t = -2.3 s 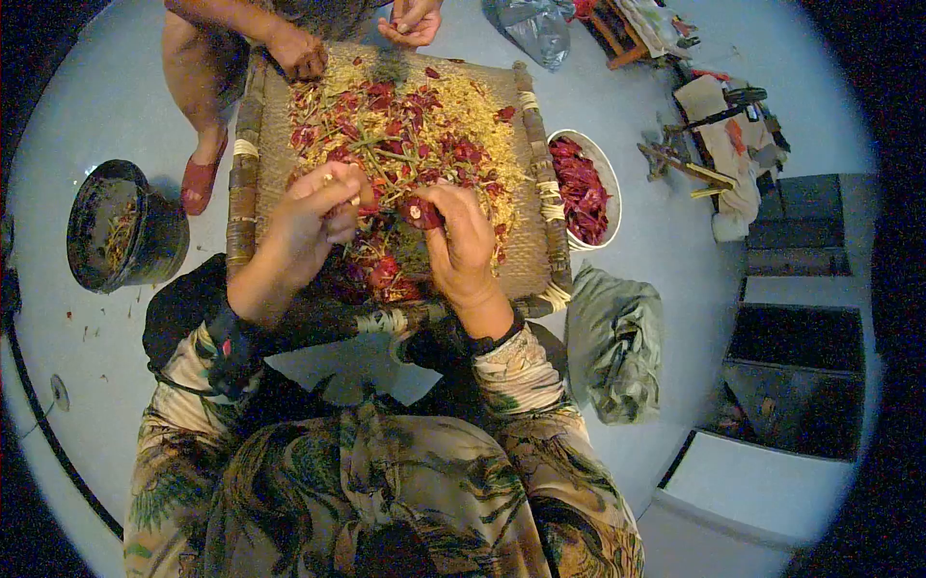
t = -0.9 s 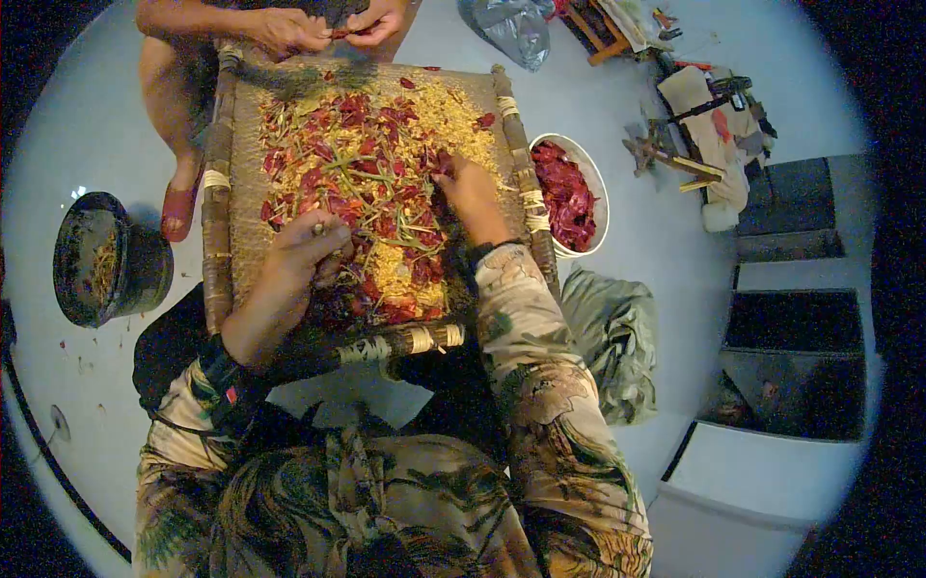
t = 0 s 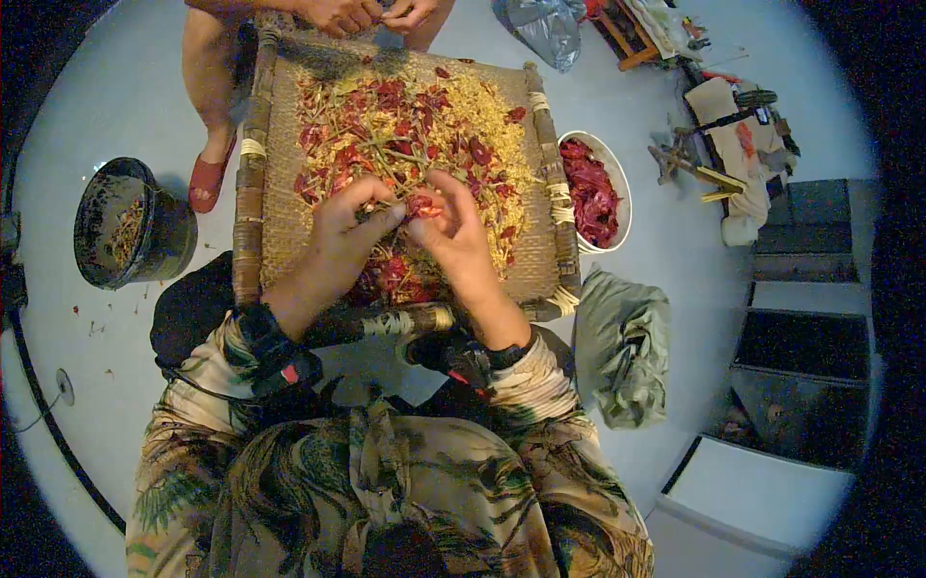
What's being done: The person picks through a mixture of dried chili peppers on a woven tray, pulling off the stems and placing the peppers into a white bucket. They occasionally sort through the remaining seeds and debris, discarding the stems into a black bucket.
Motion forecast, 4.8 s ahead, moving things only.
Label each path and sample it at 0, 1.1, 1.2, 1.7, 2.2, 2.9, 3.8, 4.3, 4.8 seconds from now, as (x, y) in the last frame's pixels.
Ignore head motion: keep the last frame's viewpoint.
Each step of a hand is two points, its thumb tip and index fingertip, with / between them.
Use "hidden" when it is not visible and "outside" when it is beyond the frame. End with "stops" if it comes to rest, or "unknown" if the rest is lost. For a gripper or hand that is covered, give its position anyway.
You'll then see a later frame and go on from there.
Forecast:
red dried chili pepper: (420, 208) (395, 225) (394, 228) (394, 225) (391, 229) (388, 233) (437, 202) hidden hidden
bunch of chili stems: (365, 211) (360, 211) (359, 215) (352, 212) (354, 213) (348, 213) (334, 204) (329, 211) (338, 187)
left hand: (401, 210)/(392, 210) (384, 206)/(381, 217) (382, 207)/(378, 219) (384, 207)/(381, 218) (388, 209)/(384, 219) (370, 213)/(378, 211) (355, 180)/(361, 181) (350, 187)/(348, 186) (360, 187)/(358, 190)
right hand: (418, 215)/(422, 191) (405, 234)/(410, 244) (404, 236)/(409, 246) (387, 239)/(401, 207) (394, 239)/(403, 235) (393, 238)/(393, 252) (435, 214)/(422, 201) (618, 177)/(610, 173) (474, 151)/(486, 155)

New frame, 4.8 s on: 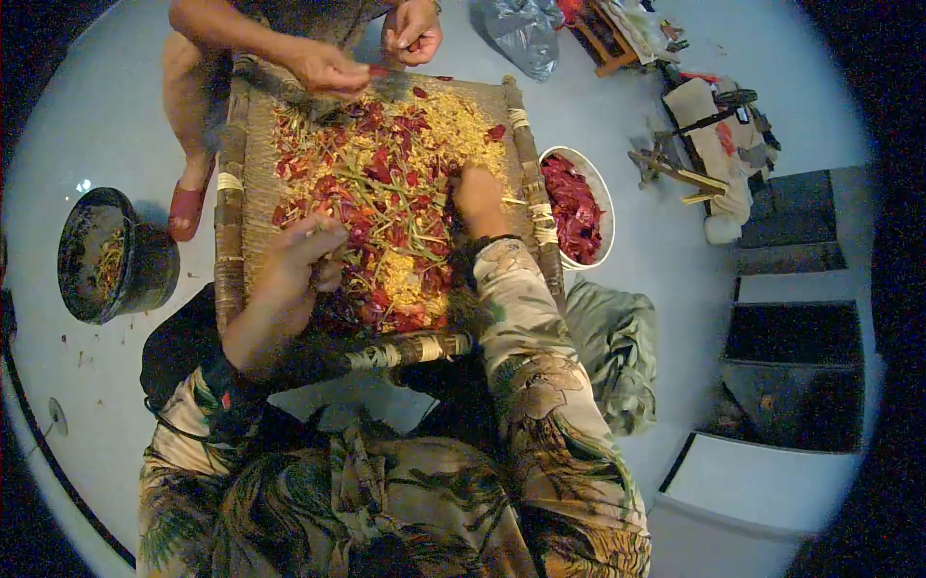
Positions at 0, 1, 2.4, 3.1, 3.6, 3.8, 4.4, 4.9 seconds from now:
long dark red dried chili: (453, 179) (426, 202) (377, 261) (383, 265) (392, 264) (393, 253) (378, 254) (392, 244)
bunch of chili stems: (317, 231) (331, 247) (331, 265) (276, 228) (232, 198) (278, 225) (77, 242) hidden
left hand: (339, 231)/(337, 234) (372, 244)/(366, 251) (363, 263)/(358, 259) (361, 278)/(364, 268) (275, 182)/(273, 191) (316, 216)/(311, 222) (78, 239)/(75, 237) (181, 252)/(178, 236)
right hand: (454, 174)/(467, 179) (442, 216)/(436, 218) (378, 272)/(375, 254) (379, 279)/(378, 260) (392, 276)/(392, 267) (390, 269)/(393, 249) (376, 269)/(385, 250) (388, 262)/(394, 239)

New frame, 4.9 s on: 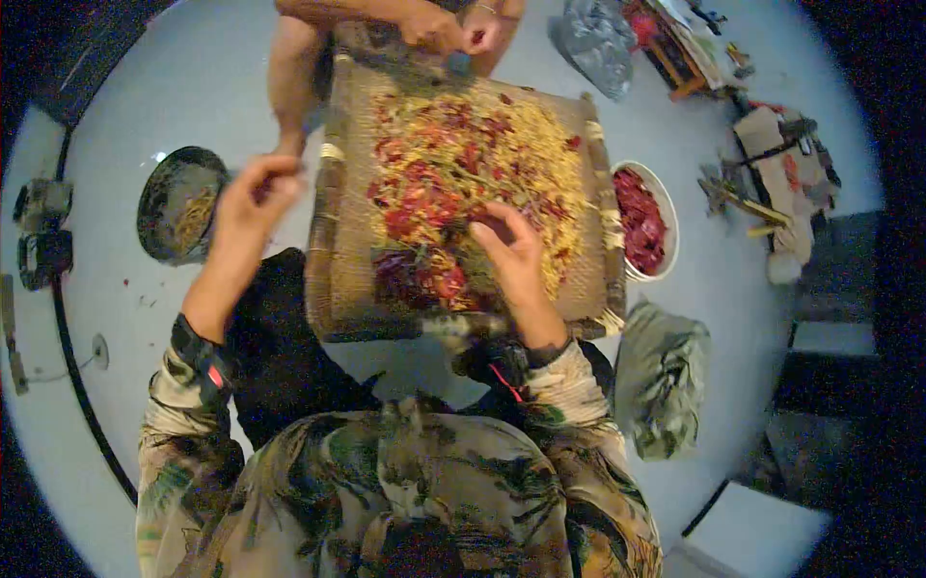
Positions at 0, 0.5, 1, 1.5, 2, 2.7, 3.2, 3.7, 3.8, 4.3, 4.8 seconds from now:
long dark red dried chili: (479, 215) (494, 215) (489, 205) (480, 208) (490, 207) (500, 207) (497, 210) (488, 215) (486, 217) (491, 212) (487, 209)
left hand: (298, 185)/(296, 174) (476, 218)/(473, 216) (469, 214)/(463, 209) (469, 215)/(464, 213) (476, 211)/(470, 201) (474, 225)/(468, 219) (477, 221)/(472, 226) (478, 219)/(472, 222) (477, 221)/(471, 222) (466, 199)/(466, 203) (475, 220)/(472, 216)
right hand: (475, 229)/(481, 212) (497, 225)/(500, 206) (485, 223)/(493, 220) (485, 227)/(485, 225) (497, 219)/(492, 220) (490, 225)/(495, 224) (485, 228)/(488, 227) (494, 224)/(487, 230) (498, 221)/(491, 231) (507, 215)/(502, 224) (489, 219)/(487, 222)

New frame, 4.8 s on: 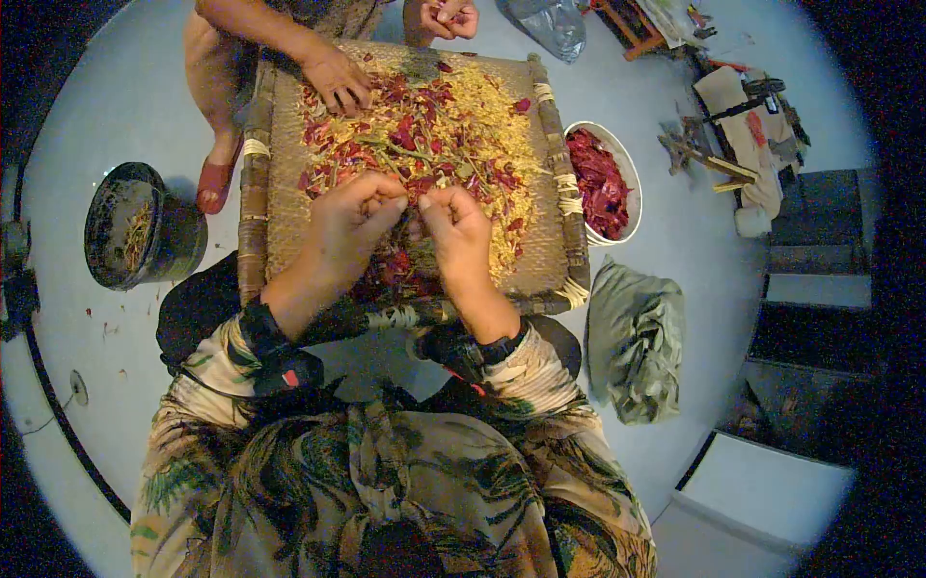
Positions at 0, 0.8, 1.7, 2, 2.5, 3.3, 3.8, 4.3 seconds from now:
long dark red dried chili: (417, 191) (413, 202) (426, 207) (565, 160) hidden hidden hidden hidden
dark red dried chili pepper: hidden hidden hidden hidden hidden hidden (471, 228) (460, 190)
left hand: (402, 206)/(398, 202) (401, 203)/(398, 205) (401, 205)/(398, 206) (369, 161)/(367, 168) (347, 153)/(358, 146) (341, 156)/(357, 157) (364, 170)/(378, 172) (375, 183)/(386, 185)
right hand: (422, 201)/(420, 204) (421, 207)/(414, 211) (427, 219)/(433, 206) (565, 170)/(555, 171) (549, 183)/(548, 184) (514, 180)/(522, 162) (462, 245)/(483, 224) (461, 198)/(453, 189)

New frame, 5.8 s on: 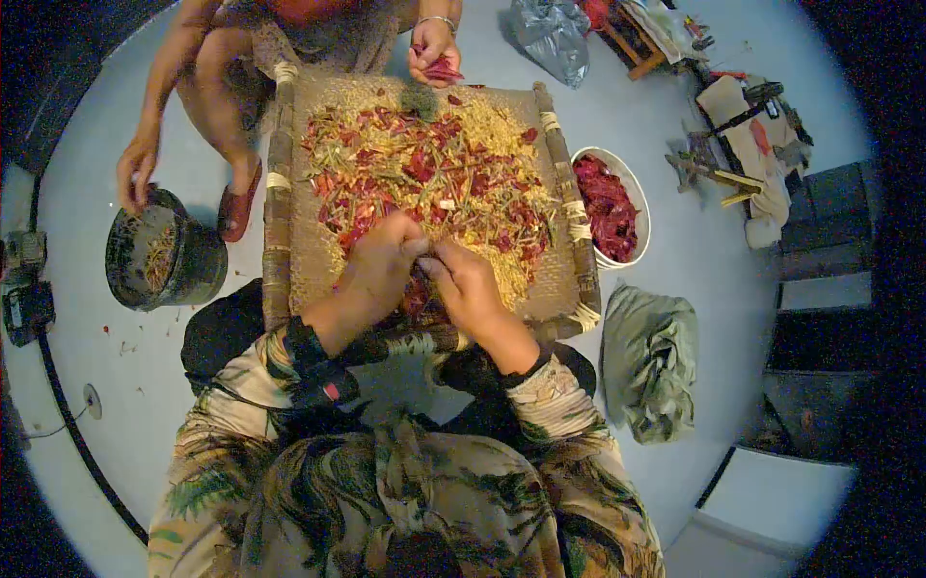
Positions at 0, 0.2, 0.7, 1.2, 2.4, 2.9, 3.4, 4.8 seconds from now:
dark red dried chili pepper: (425, 253) (424, 255) (426, 251) (432, 256) (433, 250) (432, 248) (472, 242) hidden
left hand: (420, 243)/(412, 242) (421, 233)/(412, 239) (418, 240)/(414, 238) (408, 260)/(413, 251) (412, 250)/(419, 257) (417, 243)/(417, 250) (407, 223)/(409, 229) (419, 225)/(415, 227)
right hand: (429, 265)/(430, 251) (430, 266)/(429, 250) (430, 263)/(431, 249) (436, 264)/(429, 264) (439, 257)/(439, 246) (441, 238)/(436, 243) (475, 220)/(463, 227) (477, 218)/(483, 230)

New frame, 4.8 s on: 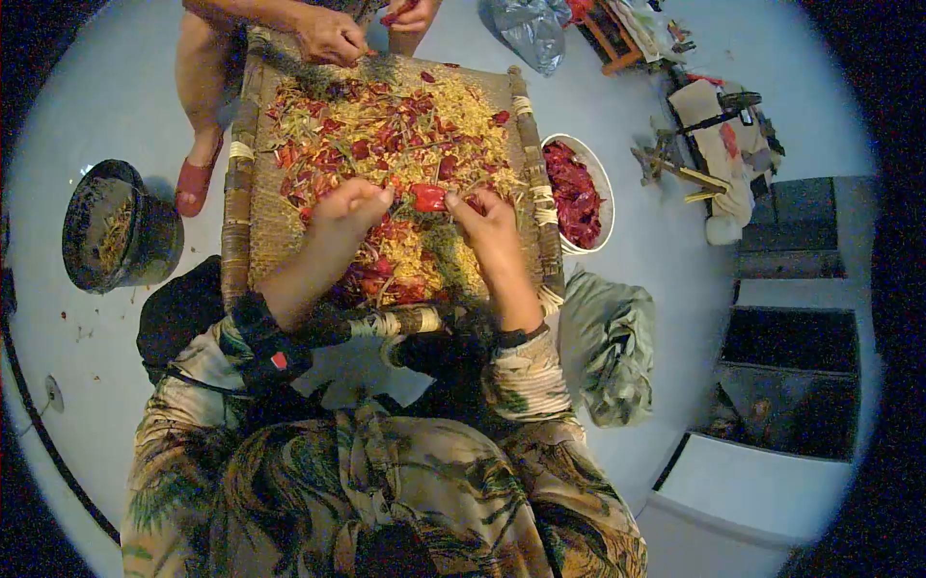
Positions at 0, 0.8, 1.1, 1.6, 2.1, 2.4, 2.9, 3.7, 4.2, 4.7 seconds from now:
bright orange-red dried chili: (428, 198) (401, 208) (409, 216) (425, 216) (414, 221) (407, 227) (415, 221) (420, 204) (418, 224) (588, 170)
left hand: (391, 201)/(386, 202) (386, 213)/(386, 207) (389, 208)/(385, 201) (377, 188)/(376, 198) (397, 221)/(388, 219) (392, 228)/(387, 225) (392, 218)/(389, 226) (388, 210)/(396, 204) (401, 226)/(395, 221) (385, 189)/(377, 205)
right hand: (450, 196)/(455, 209) (411, 221)/(422, 193) (400, 229)/(402, 213) (413, 224)/(410, 213) (416, 227)/(417, 216) (421, 235)/(414, 218) (411, 232)/(413, 218) (418, 216)/(420, 206) (411, 233)/(412, 221) (582, 177)/(582, 173)

